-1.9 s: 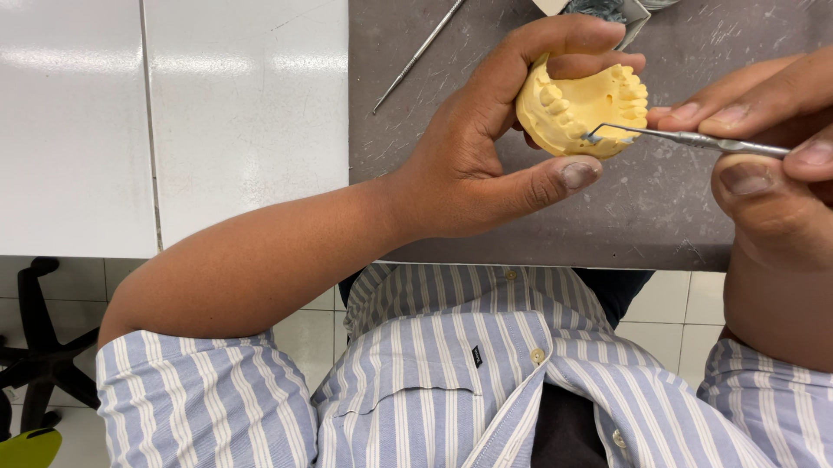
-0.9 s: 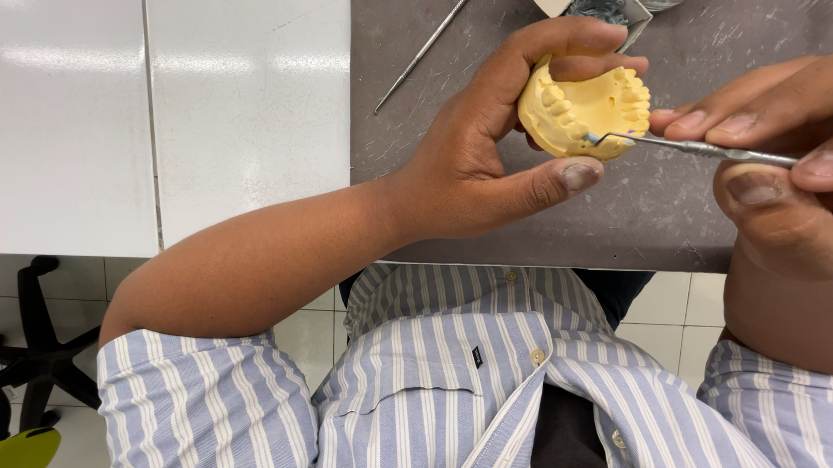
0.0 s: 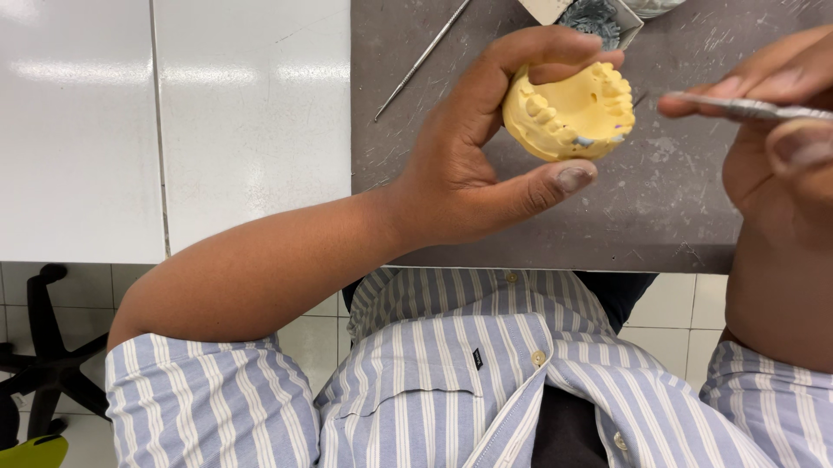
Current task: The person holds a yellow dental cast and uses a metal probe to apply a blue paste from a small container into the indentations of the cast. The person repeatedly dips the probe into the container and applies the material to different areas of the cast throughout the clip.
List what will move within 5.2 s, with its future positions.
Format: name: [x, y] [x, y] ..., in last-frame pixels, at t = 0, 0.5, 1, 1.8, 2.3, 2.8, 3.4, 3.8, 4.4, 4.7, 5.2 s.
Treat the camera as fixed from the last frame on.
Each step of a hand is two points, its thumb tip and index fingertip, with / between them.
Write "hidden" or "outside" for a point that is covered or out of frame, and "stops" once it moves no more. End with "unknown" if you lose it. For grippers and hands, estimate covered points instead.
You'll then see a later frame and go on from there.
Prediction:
yellow dental cast: [569, 112] [534, 58] [533, 55] [527, 59] [529, 62] [538, 68] [575, 123] [577, 127] [579, 132] stops
metal probe with bent tips: [810, 116] [626, 26] [621, 21] hidden hidden hidden [765, 165] [760, 173] [761, 180] [767, 183] [776, 179]
left hand: [577, 178]/[559, 75] [547, 109]/[527, 30] [546, 100]/[526, 26] [542, 99]/[525, 30] [543, 106]/[524, 33] [554, 119]/[535, 34] [579, 191]/[563, 88] [577, 197]/[567, 96] [579, 200]/[571, 99] stops
right hand: [783, 124]/[786, 100] [673, 50]/[669, 61] [658, 39]/[657, 51] [705, 20]/[693, 31] unknown

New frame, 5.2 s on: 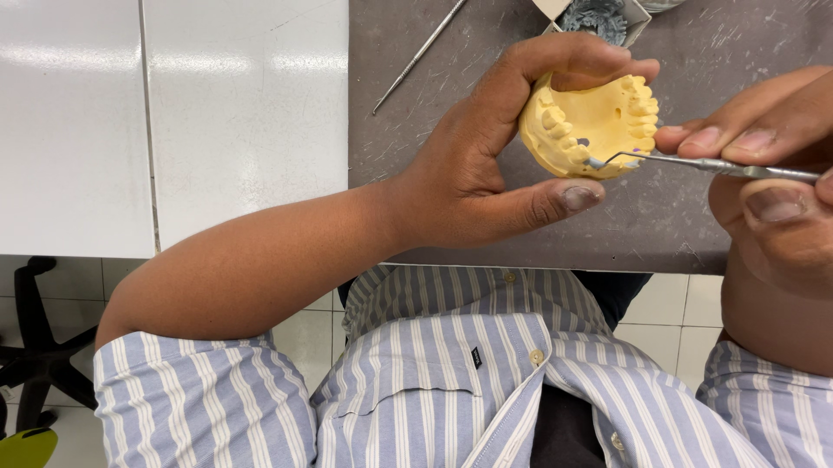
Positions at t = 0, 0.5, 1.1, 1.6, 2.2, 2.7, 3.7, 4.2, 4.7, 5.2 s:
yellow dental cast: [588, 126] [587, 122] [587, 125] [587, 147] [574, 104] [571, 105] [545, 100] [545, 100] [506, 54] [515, 59]
metal probe with bent tips: [791, 174] [785, 169] [805, 169] [829, 171] outside outside hidden hidden [725, 31] [694, 26]
left hand: [589, 199]/[581, 92] [590, 194]/[581, 85] [591, 199]/[582, 88] [575, 203]/[580, 106] [571, 173]/[565, 80] [559, 164]/[566, 74] [537, 143]/[540, 57] [540, 143]/[538, 58] [504, 83]/[492, 19] [517, 89]/[506, 20]
right hand: [762, 209]/[808, 190] [760, 188]/[806, 181] [777, 181]/[789, 156] [806, 160]/[782, 141] outside/[809, 42] [826, 46]/[798, 26] outside outside/[764, 21] [671, 17]/[669, 33] [655, 13]/[649, 21]

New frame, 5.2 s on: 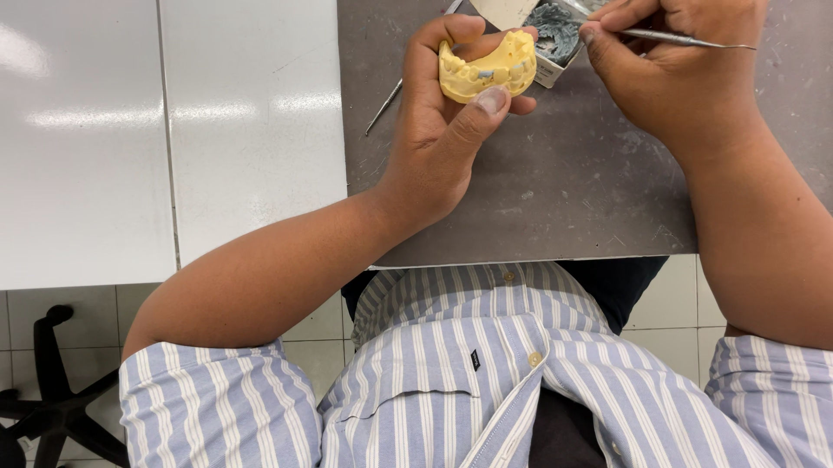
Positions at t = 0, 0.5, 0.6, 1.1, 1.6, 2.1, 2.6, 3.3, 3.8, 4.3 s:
yellow dental cast: [487, 73] [494, 77] [494, 81] [511, 85] [530, 105] [533, 108] [534, 109] [533, 113] [538, 119] [538, 119]
metal probe with bent tips: [647, 34] hidden hidden hidden [702, 100] [702, 108] [702, 110] [706, 111] [706, 117] [698, 117]
left hand: [491, 98]/[476, 41] [499, 102]/[484, 49] [500, 104]/[485, 52] [527, 129]/[503, 65] [547, 155]/[519, 78] [549, 159]/[524, 77] [548, 160]/[523, 77] [548, 161]/[524, 80] stops
right hand: [612, 26]/[607, 33] [729, 9]/outside [733, 6]/outside [725, 22]/outside [684, 115]/[728, 88] [682, 123]/[721, 101] [685, 125]/[724, 100] [694, 126]/[726, 105] [692, 132]/[732, 113] [685, 133]/[722, 105]

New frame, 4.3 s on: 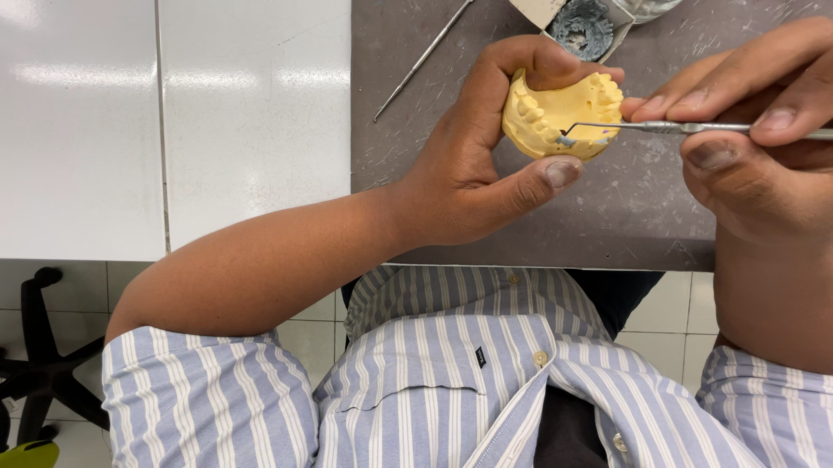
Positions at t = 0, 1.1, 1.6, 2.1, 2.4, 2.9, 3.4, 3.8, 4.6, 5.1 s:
yellow dental cast: [562, 117] [507, 155] [508, 139] [492, 113] [491, 115] [493, 115] [486, 113] [474, 97] [480, 97] [491, 106]
metal probe with bent tips: [735, 129] hidden hidden hidden hidden hidden hidden [670, 48] outside outside
left hand: [569, 167]/[558, 77] [497, 83]/[574, 167] [483, 76]/[583, 142] [462, 55]/[556, 110] [461, 57]/[554, 107] [465, 56]/[562, 109] [454, 54]/[552, 100] [432, 46]/[535, 75] [439, 46]/[538, 75] [448, 45]/[557, 85]
right hand: [718, 144]/[766, 118] [718, 42]/[721, 28] [712, 56]/[717, 46] [747, 12]/[753, 4] [717, 6]/outside [718, 17]/[728, 14] [705, 25]/[718, 24] [618, 37]/[633, 40] [703, 30]/[720, 27] [712, 32]/[734, 16]

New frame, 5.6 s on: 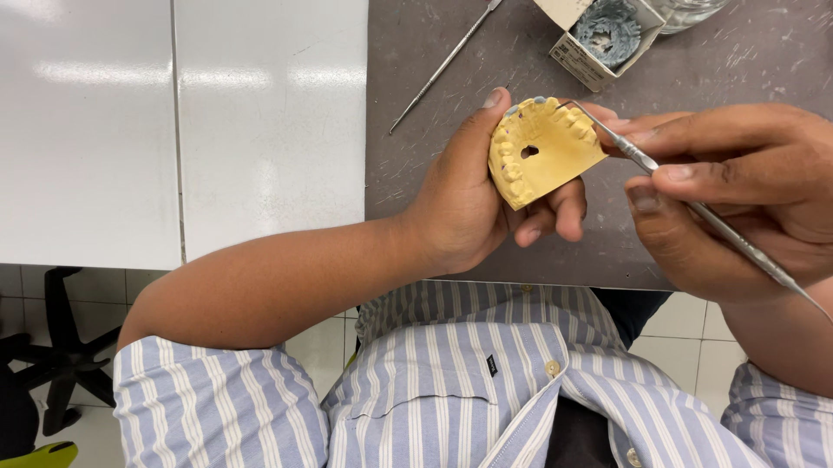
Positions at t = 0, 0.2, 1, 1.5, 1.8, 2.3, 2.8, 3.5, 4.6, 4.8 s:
yellow dental cast: [544, 151] [544, 156] [543, 160] [543, 164] [542, 165] [543, 166] [543, 165] [545, 164] [590, 125] [584, 115]
metal probe with bent tips: [703, 212] [690, 209] [674, 216] [681, 216] [684, 217] [684, 218] [688, 218] [686, 216] outside outside
left hand: [497, 86]/[600, 140] [498, 89]/[599, 140] [497, 92]/[604, 143] [499, 97]/[600, 141] [500, 96]/[601, 147] [505, 96]/[604, 146] [506, 96]/[603, 148] [506, 95]/[603, 148] [577, 186]/[566, 83] [577, 176]/[554, 86]
right hand: [642, 177]/[657, 164] [628, 186]/[644, 166] [610, 194]/[632, 168] [617, 195]/[640, 173] [622, 194]/[642, 172] [623, 195]/[647, 173] [623, 196]/[647, 171] [621, 195]/[658, 172] [794, 119]/[827, 93] [799, 89]/[832, 66]

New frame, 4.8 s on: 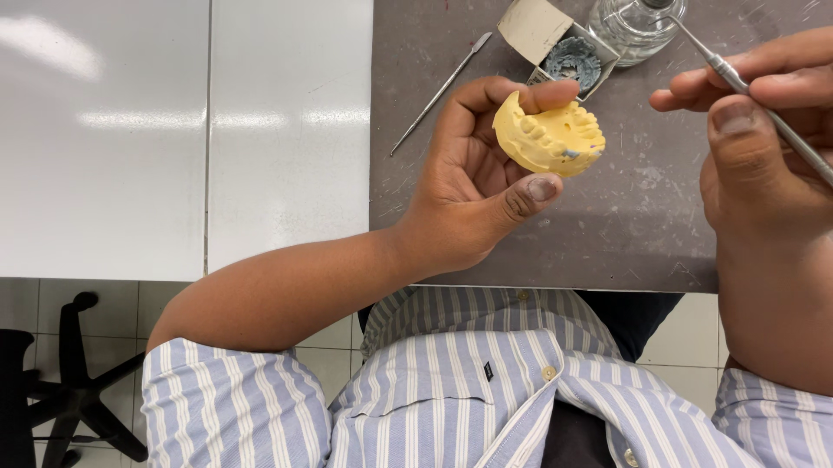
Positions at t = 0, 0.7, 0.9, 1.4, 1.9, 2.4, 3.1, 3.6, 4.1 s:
yellow dental cast: [549, 135] [539, 129] [542, 128] [463, 32] [506, 71] [538, 114] [549, 107] [541, 123] [540, 124]
metal probe with bent tips: [776, 124] [751, 176] [712, 214] [681, 132] [667, 109] [764, 9] [791, 25] [800, 40] [806, 52]
left hand: [548, 187]/[523, 113] [555, 177]/[507, 119] [557, 179]/[509, 127] [464, 71]/[437, 18] [518, 120]/[461, 53] [547, 170]/[492, 104] [533, 167]/[513, 67] [495, 113]/[553, 59] [495, 109]/[558, 65]
right hand: [737, 107]/[759, 88] [717, 158]/[723, 137] [674, 200]/[698, 185] [632, 131]/[629, 116] [613, 117]/[625, 95] [780, 94]/[756, 57] [783, 129]/[728, 107] [768, 33]/[737, 30] [731, 38]/[723, 41]

